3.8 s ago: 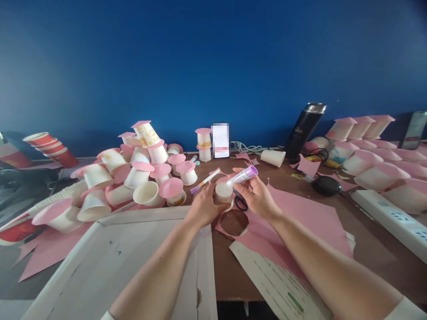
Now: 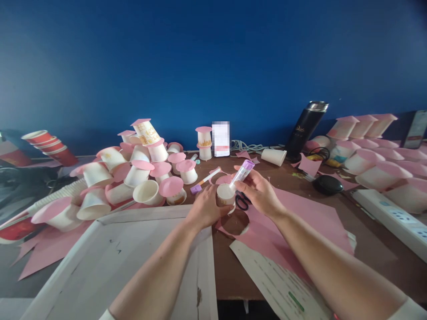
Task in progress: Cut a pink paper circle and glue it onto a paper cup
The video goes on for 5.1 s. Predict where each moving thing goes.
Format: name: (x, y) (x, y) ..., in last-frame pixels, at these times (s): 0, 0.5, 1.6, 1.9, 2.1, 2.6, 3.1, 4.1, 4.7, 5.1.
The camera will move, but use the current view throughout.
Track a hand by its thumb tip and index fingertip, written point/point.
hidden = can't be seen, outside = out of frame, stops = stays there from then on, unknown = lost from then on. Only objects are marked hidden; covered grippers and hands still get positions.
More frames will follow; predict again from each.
purple and white glue stick: (243, 172) (246, 173) (246, 175) (251, 172) (250, 171) (247, 172) (249, 172) (231, 184) (234, 178) (236, 178)
right hand: (236, 181)/(235, 167) (239, 178)/(241, 169) (238, 182)/(236, 174) (244, 176)/(244, 170) (243, 174)/(243, 166) (240, 177)/(240, 168) (240, 177)/(241, 171) (228, 192)/(224, 181) (231, 187)/(230, 179) (233, 185)/(232, 176)

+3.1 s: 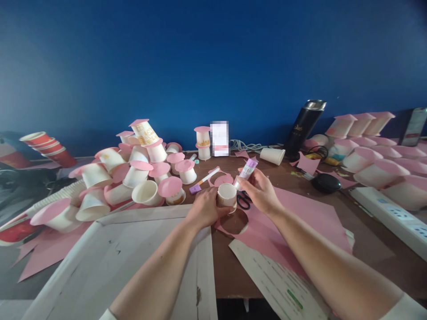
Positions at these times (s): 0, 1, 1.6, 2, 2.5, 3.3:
purple and white glue stick: (247, 172) (229, 183) (232, 178) (234, 177) (248, 172) (235, 181)
right hand: (239, 177)/(239, 170) (227, 192)/(222, 181) (230, 187)/(228, 179) (231, 184)/(231, 176) (241, 174)/(241, 172) (231, 189)/(227, 180)

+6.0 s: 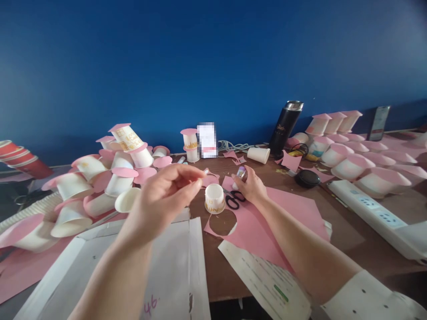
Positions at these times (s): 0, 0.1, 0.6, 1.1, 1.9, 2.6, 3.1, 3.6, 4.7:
purple and white glue stick: (240, 173) (241, 173) (240, 170) (233, 168) (229, 171) (225, 173) (242, 171) (241, 169) (235, 158)
purple glue stick cap: (183, 193) (183, 193) (198, 184) (211, 176) (212, 178) (211, 177) (226, 173) (229, 171) (225, 159)
pink paper circle: (210, 180) (210, 180) (210, 180) (210, 180) (210, 180) (210, 180) (210, 180) (205, 173) (214, 193)
left hand: (187, 200)/(190, 196) (183, 189)/(186, 189) (184, 194)/(188, 192) (213, 179)/(213, 171) (215, 180)/(214, 173) (213, 180)/(212, 171) (197, 182)/(203, 181) (202, 178)/(203, 179) (204, 189)/(201, 192)
right hand: (234, 174)/(244, 166) (234, 174)/(244, 167) (234, 172)/(243, 163) (231, 170)/(230, 165) (224, 173)/(225, 168) (220, 173)/(224, 175) (240, 166)/(243, 173) (243, 169)/(243, 170) (223, 188)/(232, 198)

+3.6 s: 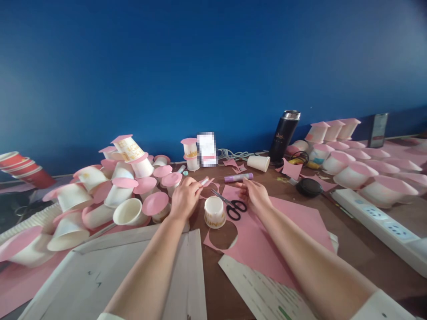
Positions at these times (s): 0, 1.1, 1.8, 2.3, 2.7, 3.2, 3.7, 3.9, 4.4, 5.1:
white paper cup: (214, 212) (214, 212) (214, 212) (214, 212) (206, 224) (205, 222) (204, 222) (203, 222) (203, 218) (206, 216)
purple and white glue stick: (241, 178) (236, 166) stops
purple glue stick cap: (229, 180) (225, 168) stops
pink paper circle: (205, 182) (213, 204) (212, 207) (212, 206) (212, 207) (211, 205) (211, 205) (211, 205) (210, 201) (213, 201)
left hand: (202, 188)/(202, 189) (203, 199)/(201, 203) (205, 202)/(203, 204) (206, 197)/(204, 207) (209, 206)/(203, 210) (209, 207)/(201, 209) (210, 211)/(203, 209) (210, 210)/(203, 209) (210, 201)/(203, 205) (210, 192)/(207, 197)
right hand: (243, 178)/(243, 179) (222, 199)/(232, 209) (220, 206)/(232, 216) (220, 206)/(231, 215) (220, 206)/(233, 214) (219, 206)/(231, 211) (217, 207)/(231, 211) (217, 207)/(230, 211) (217, 202)/(229, 206) (220, 192)/(227, 199)

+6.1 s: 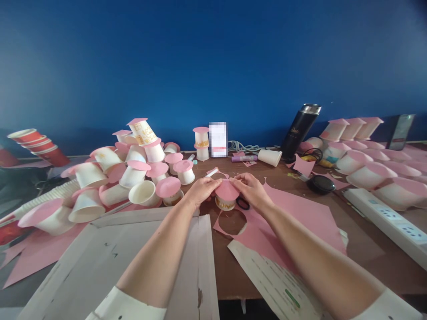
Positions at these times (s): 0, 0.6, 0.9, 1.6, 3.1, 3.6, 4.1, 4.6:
left hand: (224, 178)/(218, 188) (224, 178)/(220, 186) (222, 177)/(220, 186) (220, 179)/(218, 187) (224, 177)/(220, 187) (225, 179)/(220, 186) (224, 190)/(220, 187) (223, 191)/(219, 186)
right hand: (230, 179)/(234, 183) (230, 184)/(225, 182) (229, 183)/(224, 180) (232, 183)/(225, 178) (233, 184)/(227, 175) (223, 197)/(225, 175) stops

